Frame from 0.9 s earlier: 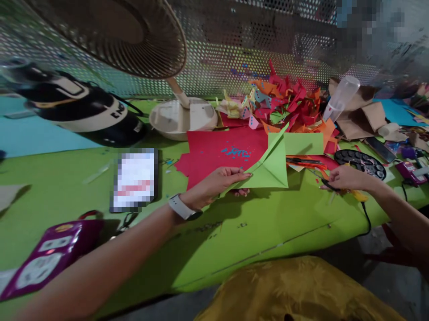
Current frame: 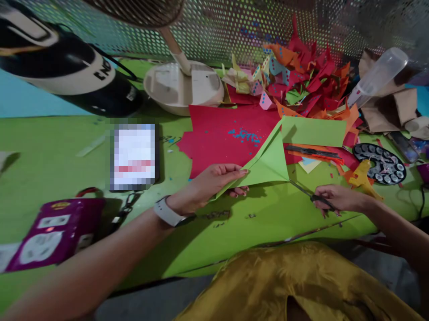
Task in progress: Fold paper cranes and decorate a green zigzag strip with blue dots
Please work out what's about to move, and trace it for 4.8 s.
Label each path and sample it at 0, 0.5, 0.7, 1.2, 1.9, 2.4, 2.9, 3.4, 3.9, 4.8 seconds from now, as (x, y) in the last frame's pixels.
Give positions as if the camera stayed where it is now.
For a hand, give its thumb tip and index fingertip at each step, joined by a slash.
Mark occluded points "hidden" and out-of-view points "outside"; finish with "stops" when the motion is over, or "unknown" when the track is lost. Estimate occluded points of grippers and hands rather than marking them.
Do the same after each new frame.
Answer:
black-handled scissors: (312, 196) (312, 196) (307, 195) (305, 194) (306, 194) (307, 192) (307, 194) (308, 191) (305, 190) (303, 189)
right hand: (309, 208)/(319, 207) (307, 206)/(317, 207) (304, 205)/(315, 205) (302, 207)/(314, 203) (303, 204)/(313, 203) (306, 202)/(316, 202) (306, 204)/(315, 203) (306, 201)/(316, 200) (304, 200)/(314, 200) (303, 197)/(312, 199)

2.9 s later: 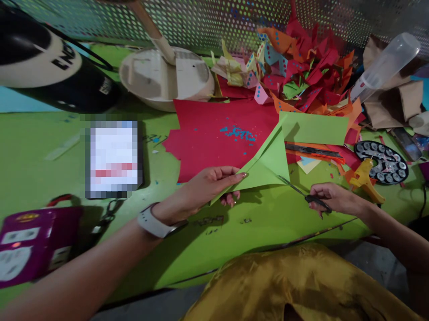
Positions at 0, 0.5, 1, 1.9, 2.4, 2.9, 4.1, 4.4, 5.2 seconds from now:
black-handled scissors: (306, 196) (307, 194) (304, 192) (302, 192) (299, 190) (296, 189) (294, 186) stops
left hand: (247, 176)/(242, 184) (247, 177)/(242, 184) (250, 177)/(242, 184) (251, 179)/(242, 185) (252, 179)/(242, 186) (253, 182)/(246, 187) stops
right hand: (305, 208)/(314, 205) (305, 206)/(316, 202) (303, 205)/(313, 202) (302, 202)/(311, 201) (298, 202)/(307, 200) (295, 200)/(304, 199) (288, 199)/(301, 197) stops

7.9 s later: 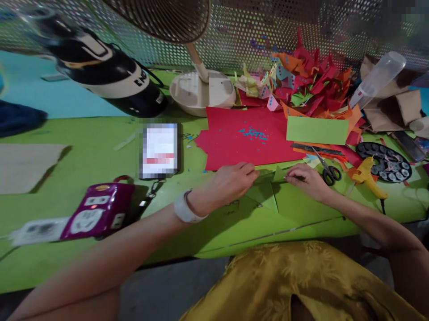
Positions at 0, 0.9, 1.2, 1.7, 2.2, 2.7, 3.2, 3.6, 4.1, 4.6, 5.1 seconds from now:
right hand: (284, 177)/(286, 183) (289, 188)/(281, 185) (286, 179)/(286, 184) (280, 180)/(283, 183) (281, 179)/(284, 183) stops

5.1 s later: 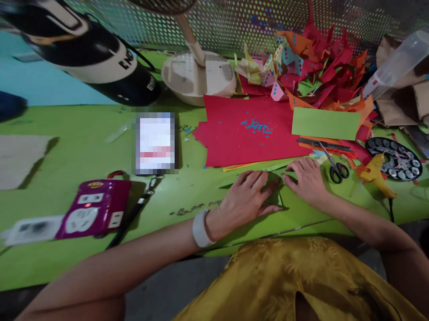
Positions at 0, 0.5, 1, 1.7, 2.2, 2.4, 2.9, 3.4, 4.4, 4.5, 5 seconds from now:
left hand: (281, 209)/(277, 181) (282, 210)/(277, 181) (279, 205)/(279, 186) (278, 206)/(281, 188) (279, 206)/(282, 187) (279, 206)/(281, 188) (279, 205)/(281, 188) (290, 187)/(270, 201) (281, 186)/(265, 202) (276, 178)/(266, 190) (267, 189)/(271, 165)
right hand: (283, 174)/(286, 172) (282, 174)/(286, 174) (281, 174)/(285, 174) (290, 172)/(291, 173) (281, 185)/(295, 187) (284, 186)/(299, 186) (290, 184)/(301, 183) (281, 186)/(296, 185) (281, 185)/(296, 184) (283, 184)/(296, 185) (282, 198)/(300, 201)

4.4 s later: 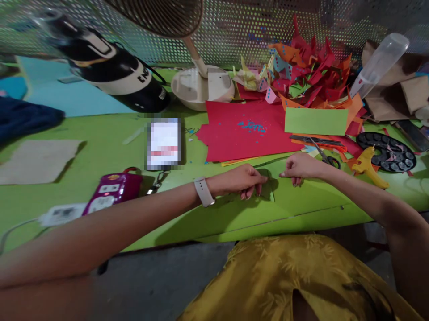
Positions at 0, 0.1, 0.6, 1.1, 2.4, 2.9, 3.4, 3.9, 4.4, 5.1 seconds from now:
left hand: (274, 178)/(259, 194) (267, 170)/(259, 182) (262, 183)/(266, 161) (260, 176)/(268, 161) (263, 197)/(269, 184) (266, 202)/(273, 180) (264, 205)/(273, 181) stops
right hand: (275, 179)/(289, 178) (277, 178)/(290, 178) (276, 191)/(293, 193) (273, 183)/(269, 179) (277, 175)/(270, 168) (277, 180)/(274, 177) (277, 198)/(276, 175) (278, 198)/(276, 175) (278, 191)/(276, 174) (274, 183)/(282, 189)

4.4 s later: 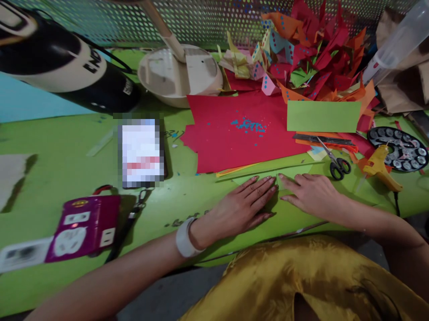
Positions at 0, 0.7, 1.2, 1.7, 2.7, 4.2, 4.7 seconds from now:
folded green paper: (277, 179) (276, 181) (277, 181) (274, 182) (276, 182) (273, 170) (267, 182)
left hand: (270, 216)/(279, 189) (271, 217)/(279, 189) (270, 220)/(278, 188) (251, 216)/(254, 196) (282, 194)/(260, 207) (273, 175)/(270, 161) (276, 171)/(264, 178)
right hand: (284, 198)/(280, 178) (279, 189)/(289, 196) (279, 190)/(289, 196) (278, 191)/(289, 195) (279, 190)/(289, 195) (291, 155)/(279, 157) (294, 158)/(278, 159)

